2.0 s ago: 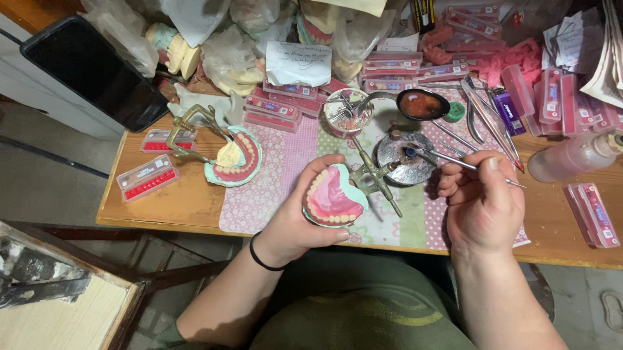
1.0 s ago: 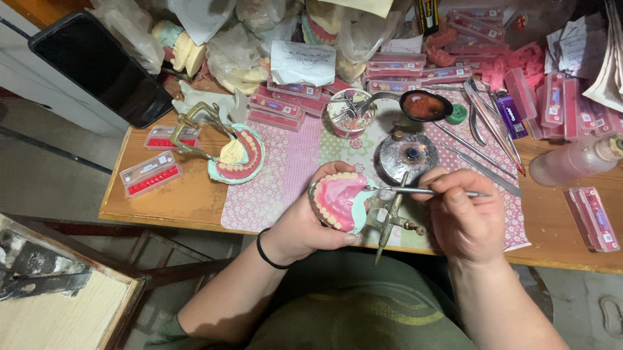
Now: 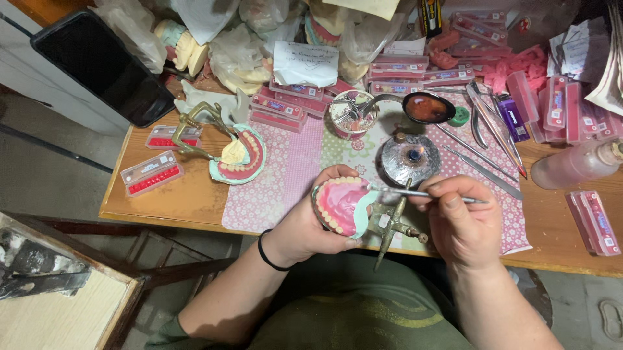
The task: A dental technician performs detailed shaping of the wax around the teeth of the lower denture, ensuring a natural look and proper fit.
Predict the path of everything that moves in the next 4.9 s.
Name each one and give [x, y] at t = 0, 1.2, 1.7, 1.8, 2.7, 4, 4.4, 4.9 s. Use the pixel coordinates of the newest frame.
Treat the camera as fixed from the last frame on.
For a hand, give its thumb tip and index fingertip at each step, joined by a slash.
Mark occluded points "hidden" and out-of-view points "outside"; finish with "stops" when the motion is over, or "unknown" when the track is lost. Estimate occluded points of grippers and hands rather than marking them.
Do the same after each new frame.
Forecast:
pink wax denture on teal cast with brass articulator piece: [346, 206] [344, 206] [345, 206] [345, 205] [344, 197] [351, 196] stops
metal wax carving spatula: [426, 194] [428, 195] [421, 203] [421, 203] [493, 141] [421, 192] [423, 194] [487, 143]
left hand: [359, 249]/[352, 178] [355, 247]/[349, 176] [360, 248]/[353, 178] [359, 247]/[352, 176] [360, 237]/[351, 163] [365, 237]/[366, 177] stops
right hand: [445, 196]/[432, 191] [452, 199]/[437, 191] [436, 210]/[424, 201] [436, 211]/[425, 202] [512, 140]/[503, 135] [442, 200]/[427, 191] [443, 202]/[427, 194] [506, 143]/[497, 138]

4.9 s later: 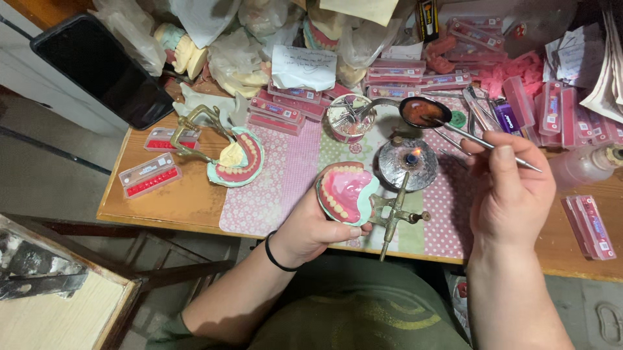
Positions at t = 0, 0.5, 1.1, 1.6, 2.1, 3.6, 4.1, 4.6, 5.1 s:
metal wax carving spatula: [483, 144] [478, 159] [423, 196] [430, 191] [429, 193] [418, 194] [485, 143] [490, 162] [400, 217]
left hand: [363, 235]/[363, 178] [360, 234]/[366, 187] [358, 236]/[365, 185] [356, 237]/[363, 184] [352, 239]/[363, 190] [355, 244]/[364, 181] [359, 236]/[359, 172] [360, 232]/[350, 167] [360, 222]/[347, 167]
right hand: [501, 144]/[492, 139] [497, 162]/[486, 155] [441, 201]/[428, 194] [451, 197]/[436, 190] [452, 197]/[435, 191] [439, 204]/[426, 194] [507, 143]/[497, 139] [512, 165]/[497, 160] [416, 231]/[404, 215]

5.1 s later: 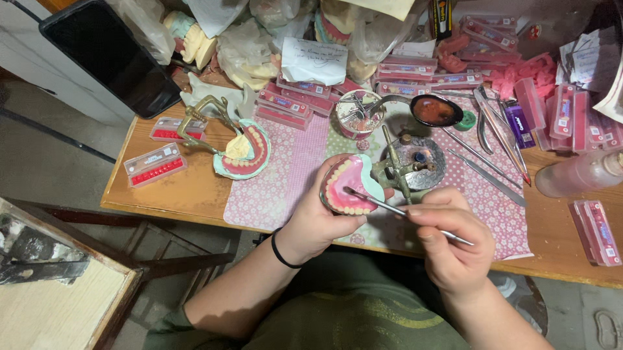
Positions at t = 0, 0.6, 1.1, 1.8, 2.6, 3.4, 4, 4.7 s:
metal wax carving spatula: [409, 216] [417, 211] [507, 151] [503, 164] [422, 199] [500, 151] [505, 164] [431, 199]
left hand: [367, 220]/[356, 163] [367, 221]/[352, 164] [368, 223]/[345, 159] [366, 213]/[345, 150] [364, 213]/[344, 154] [365, 212]/[344, 148] [361, 207]/[346, 136] [363, 206]/[347, 140]
right hand: [425, 230]/[413, 214] [435, 224]/[423, 212] [525, 161]/[517, 151] [525, 165]/[510, 158] [441, 209]/[426, 198] [529, 157]/[517, 152] [527, 167]/[511, 161] [448, 209]/[432, 198]

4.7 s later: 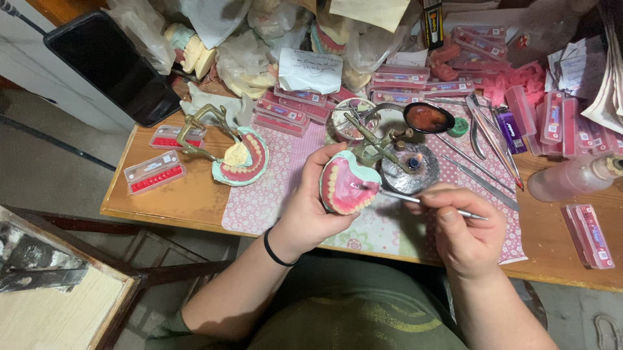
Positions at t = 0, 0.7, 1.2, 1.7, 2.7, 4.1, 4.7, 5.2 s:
metal wax carving spatula: [424, 202] [457, 182] [486, 151] [433, 197] [483, 153] [488, 154] [445, 198] [445, 200]
left hand: [358, 210]/[342, 146] [358, 209]/[335, 148] [356, 204]/[334, 145] [354, 207]/[339, 147] [359, 205]/[330, 148] [360, 205]/[330, 139] [352, 208]/[331, 150] [355, 206]/[331, 151]
right hand: [441, 212]/[425, 201] [481, 196]/[468, 185] [503, 152]/[495, 145] [450, 206]/[437, 197] [499, 151]/[488, 148] [505, 152]/[491, 148] [465, 208]/[445, 199] [466, 212]/[445, 198]

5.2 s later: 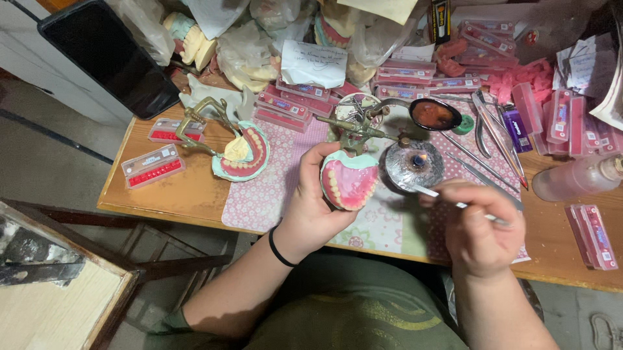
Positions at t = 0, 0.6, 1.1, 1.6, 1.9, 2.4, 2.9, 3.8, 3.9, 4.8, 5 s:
metal wax carving spatula: [450, 199] [479, 177] [480, 177] [481, 178] [481, 178] [480, 178] [479, 177] [429, 210] stops
right hand: [471, 212]/[450, 197] [493, 172]/[481, 171] [492, 170]/[480, 169] [493, 172]/[481, 170] [494, 172]/[480, 170] [494, 171]/[480, 170] [493, 172]/[480, 170] [435, 218]/[416, 211] [440, 215]/[420, 209] [435, 221]/[416, 212] [434, 221]/[416, 211]

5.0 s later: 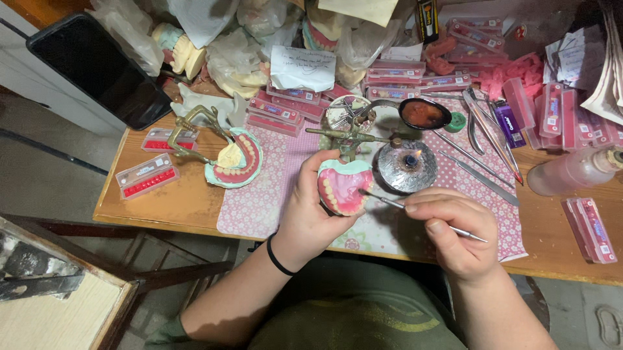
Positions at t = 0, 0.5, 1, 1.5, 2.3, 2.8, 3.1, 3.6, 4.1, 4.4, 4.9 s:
metal wax carving spatula: [423, 216] [423, 221] [425, 222] [465, 181] [470, 180] [428, 214] [431, 220] [431, 224] [430, 212] [432, 214] [423, 215]
right hand: [429, 224]/[411, 214] [429, 232]/[409, 221] [431, 233]/[410, 224] [475, 176]/[457, 173] [480, 174]/[466, 172] [435, 226]/[414, 211] [435, 233]/[417, 217] [440, 237]/[417, 223] [436, 224]/[416, 211] [438, 225]/[418, 212] [427, 227]/[410, 213]

